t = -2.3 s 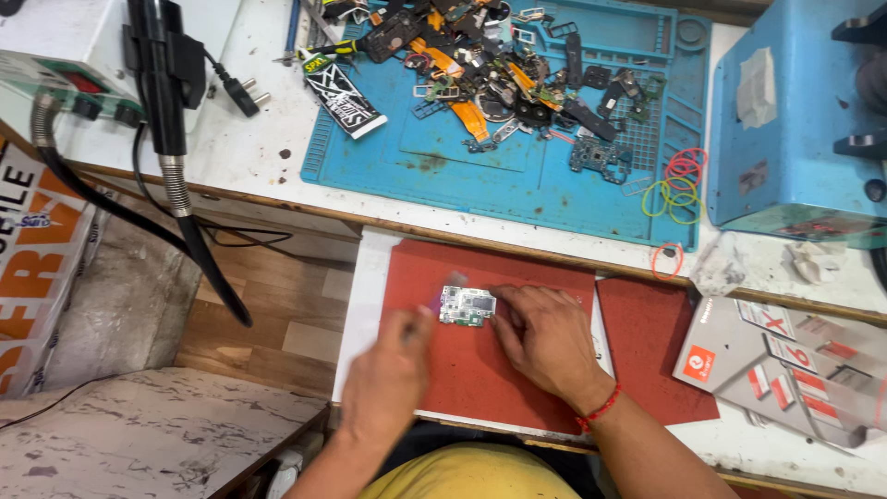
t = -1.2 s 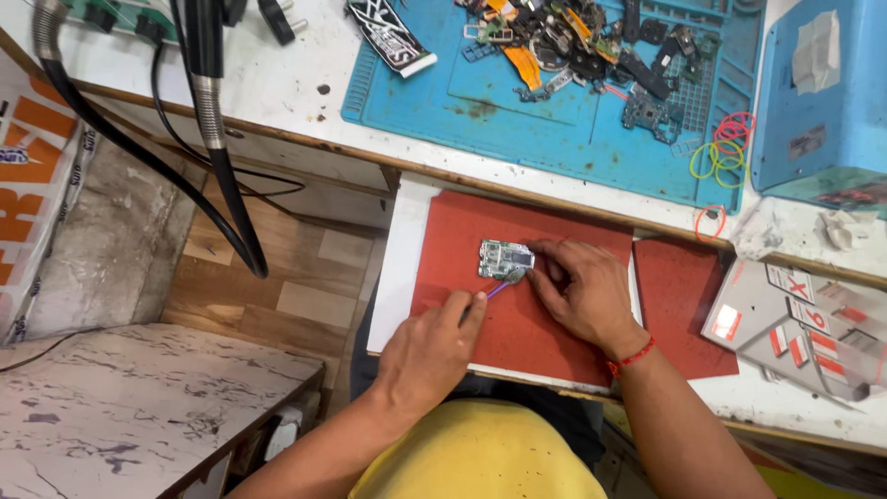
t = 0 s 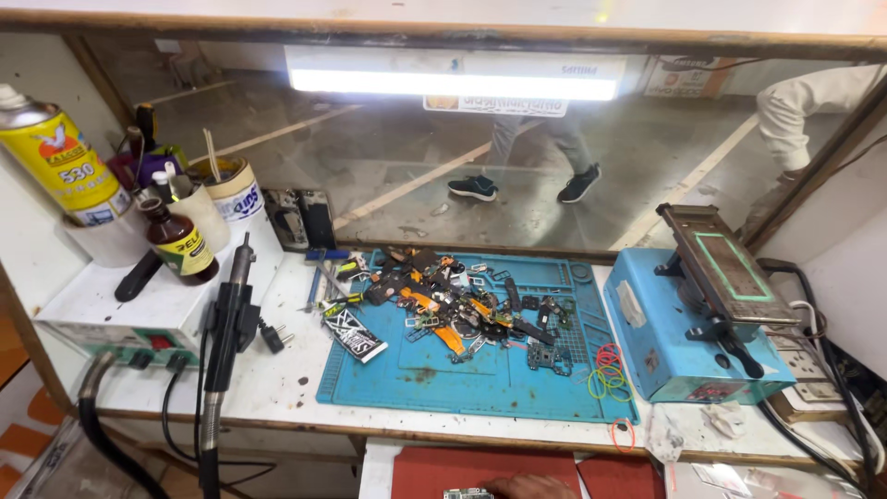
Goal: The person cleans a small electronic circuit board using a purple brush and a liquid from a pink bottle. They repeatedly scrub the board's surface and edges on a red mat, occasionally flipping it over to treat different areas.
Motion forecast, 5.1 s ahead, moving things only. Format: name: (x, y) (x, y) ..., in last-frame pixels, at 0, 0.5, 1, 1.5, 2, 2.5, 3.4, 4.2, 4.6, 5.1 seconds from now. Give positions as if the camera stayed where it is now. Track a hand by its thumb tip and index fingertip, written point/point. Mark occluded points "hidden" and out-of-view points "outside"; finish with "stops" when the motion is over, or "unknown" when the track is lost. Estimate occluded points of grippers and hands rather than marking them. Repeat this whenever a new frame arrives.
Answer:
right hand: outside/(487, 487) outside/(485, 479) outside/(483, 477) outside/(485, 469) outside/(481, 479) outside/(479, 474) outside/(478, 475) outside/(477, 477) outside/(472, 469) (486, 495)/(478, 469)

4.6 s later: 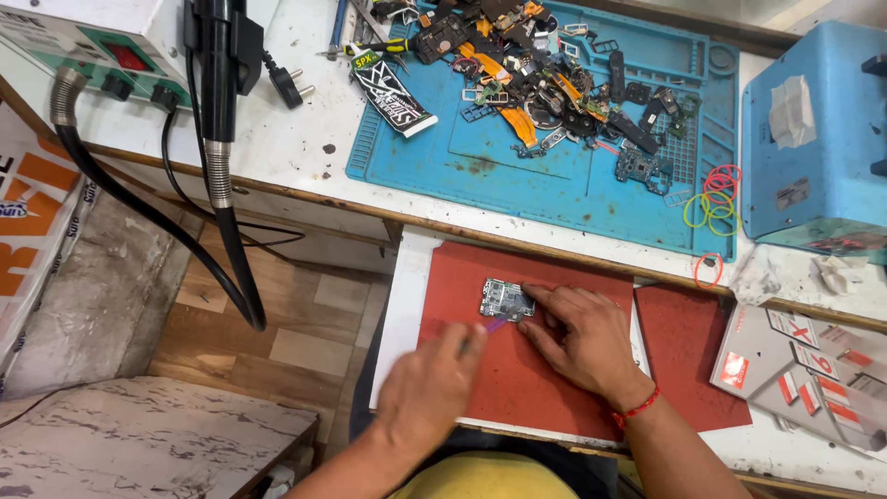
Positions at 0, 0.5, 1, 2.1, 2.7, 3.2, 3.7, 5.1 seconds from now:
purple toothbrush: (488, 328) (492, 329) (470, 317) (447, 300) (466, 333) (451, 314) (455, 308) (473, 323)
left hand: (457, 350)/(472, 318) (453, 361)/(472, 326) (449, 348)/(467, 315) (423, 337)/(443, 312) (439, 350)/(448, 331) (435, 345)/(442, 328) (438, 344)/(450, 322) (440, 351)/(460, 327)
right hand: (523, 324)/(524, 286) (535, 315)/(531, 287) (521, 326)/(524, 288) (511, 331)/(501, 290) (508, 329)/(500, 289) (509, 327)/(501, 289) (510, 325)/(500, 287) (513, 323)/(508, 279)

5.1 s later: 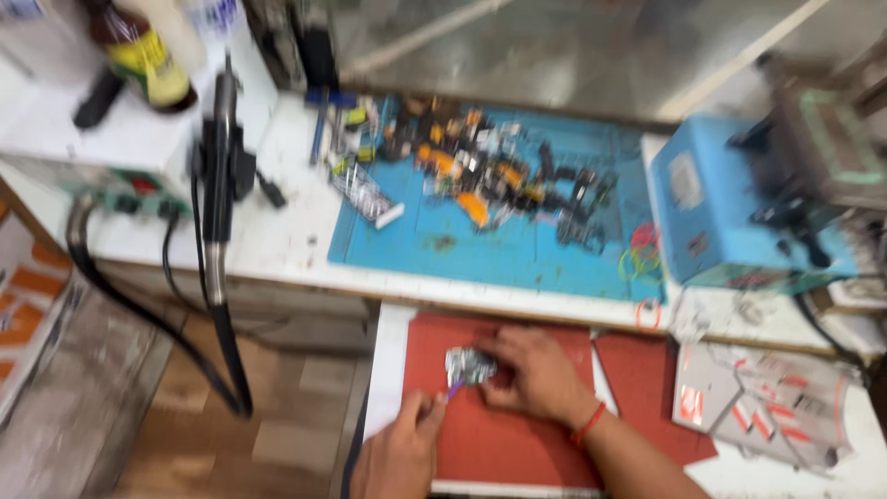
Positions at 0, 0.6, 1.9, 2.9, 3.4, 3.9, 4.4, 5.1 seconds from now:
purple toothbrush: (452, 392) (460, 397) (436, 394) (425, 375) (435, 390) (449, 405) (449, 402) (459, 394)
left hand: (424, 424)/(441, 398) (435, 381)/(440, 367) (418, 423)/(427, 404) (417, 414)/(420, 402) (417, 417)/(427, 395) (413, 425)/(426, 400) (418, 415)/(427, 395) (436, 416)/(443, 392)

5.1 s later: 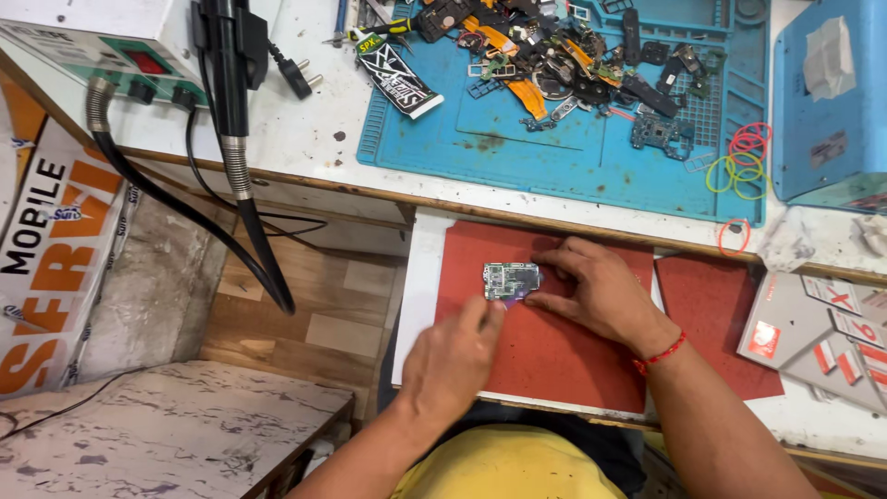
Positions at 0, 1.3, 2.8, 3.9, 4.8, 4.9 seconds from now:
purple toothbrush: (504, 304) (476, 303) (490, 303) stops
bunch of pink and yellow rubber bands: (741, 158) (741, 158) outside outside stops
few orange, yellow and red rubber bands: (733, 236) (733, 236) (733, 236) (762, 225) (751, 179) (754, 273)
left hand: (477, 323)/(487, 300) (454, 335)/(471, 307) (470, 328)/(481, 312) stops
right hand: (531, 303)/(537, 257) (531, 302)/(529, 262) outside (772, 219)/(784, 216) (769, 186)/(773, 186) (783, 268)/(791, 266)

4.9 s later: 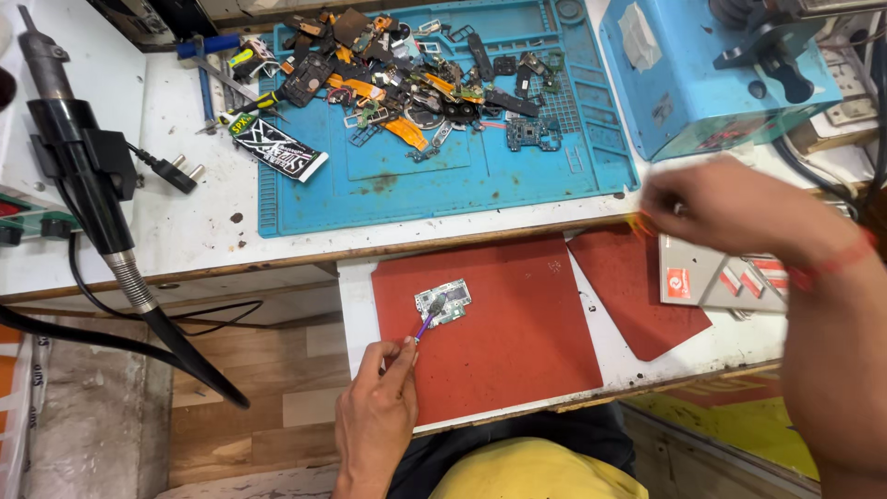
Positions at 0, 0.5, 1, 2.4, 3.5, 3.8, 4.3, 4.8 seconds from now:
purple toothbrush: (421, 328) (425, 329) (416, 321) (434, 336) (436, 338) (438, 338) (433, 342) (410, 343)
small circuit board: (443, 302) (443, 302) (443, 302) (429, 310) (434, 312) (434, 312) (434, 312) (427, 318)
few orange, yellow and red rubber bands: (639, 222) (829, 265) hidden hidden hidden hidden hidden hidden
flat grey and orange screen protector package: (728, 272) (728, 272) (728, 272) (728, 272) (770, 270) (802, 276) (777, 294) (777, 294)
left hand: (412, 362)/(412, 343) (414, 361)/(418, 341) (417, 361)/(424, 336) (410, 379)/(420, 350) (424, 370)/(423, 355) (428, 371)/(429, 354) (417, 378)/(424, 357) (400, 376)/(407, 352)
right hand: (654, 212)/(661, 207) (857, 268)/(843, 252) (528, 325)/(512, 279) (461, 312)/(451, 283) (723, 238)/(807, 230) (770, 241)/(852, 245) (692, 252)/(764, 223) (445, 331)/(433, 293)

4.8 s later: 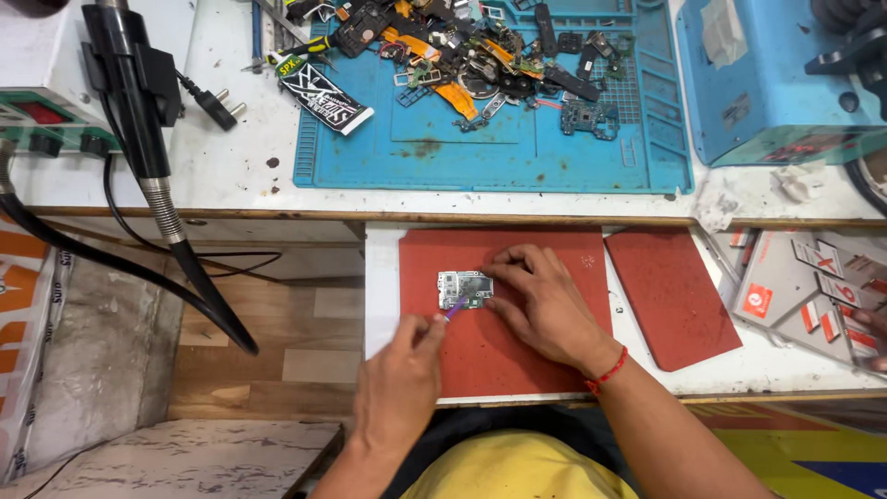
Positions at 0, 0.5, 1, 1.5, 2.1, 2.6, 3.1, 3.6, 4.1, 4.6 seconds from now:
purple toothbrush: (452, 310) (469, 309) (460, 298) (439, 301) (456, 304) (471, 309) (468, 311) (439, 309) (436, 297) (433, 287)
left hand: (437, 342)/(447, 319) (440, 337)/(452, 315) (446, 328)/(450, 315) (425, 321)/(429, 308) (442, 323)/(451, 307) (441, 341)/(459, 306) (442, 342)/(452, 315) (428, 348)/(443, 313) (422, 341)/(433, 311) (418, 332)/(422, 304)
right hand: (489, 304)/(483, 264) (496, 300)/(491, 266) (503, 297)/(502, 264) (507, 294)/(511, 263) (512, 297)/(513, 266) (510, 292)/(509, 263) (504, 297)/(501, 266) (498, 308)/(488, 265) (502, 304)/(484, 269) (502, 298)/(493, 267)

